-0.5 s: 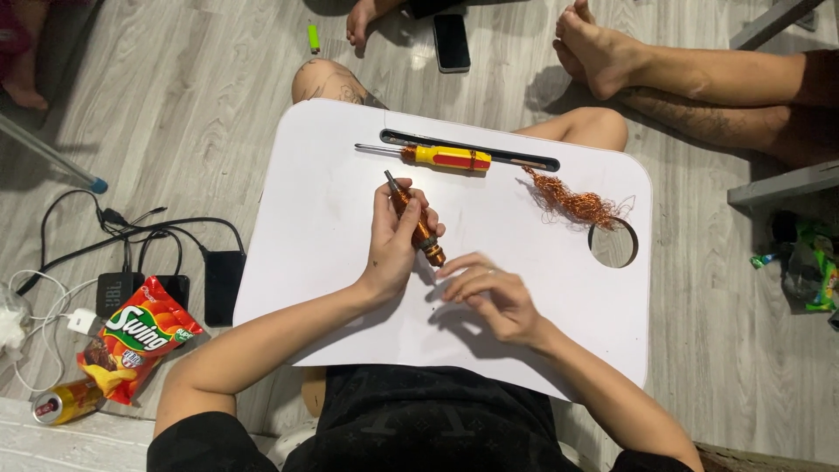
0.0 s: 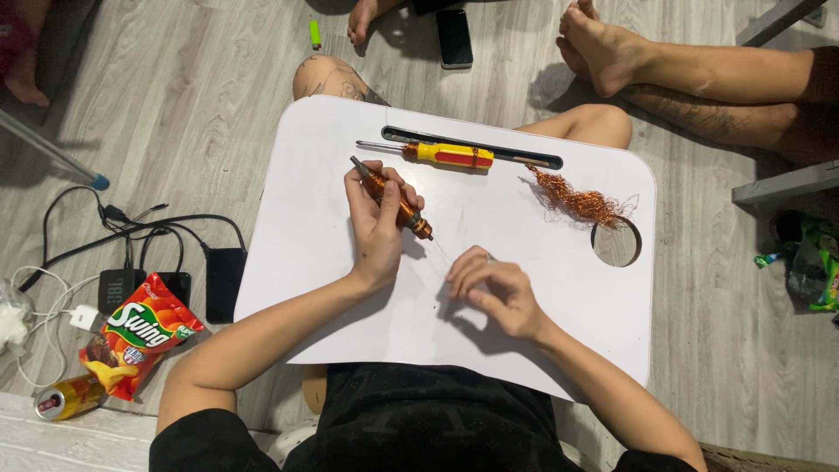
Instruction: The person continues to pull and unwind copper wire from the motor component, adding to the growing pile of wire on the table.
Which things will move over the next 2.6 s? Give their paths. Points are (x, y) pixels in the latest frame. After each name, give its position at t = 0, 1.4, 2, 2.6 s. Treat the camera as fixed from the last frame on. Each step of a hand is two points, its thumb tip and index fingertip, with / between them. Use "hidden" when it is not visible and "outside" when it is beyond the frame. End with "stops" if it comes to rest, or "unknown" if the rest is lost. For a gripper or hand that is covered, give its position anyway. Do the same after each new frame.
thin copper wire strand: (442, 254) (435, 247) (446, 241) (480, 235)
left hand: (391, 180)/(383, 163) (390, 173)/(381, 158) (376, 162)/(376, 148) (400, 168)/(400, 154)
right hand: (467, 292)/(459, 298) (472, 314)/(466, 321) (467, 268)/(462, 268) (515, 248)/(503, 248)

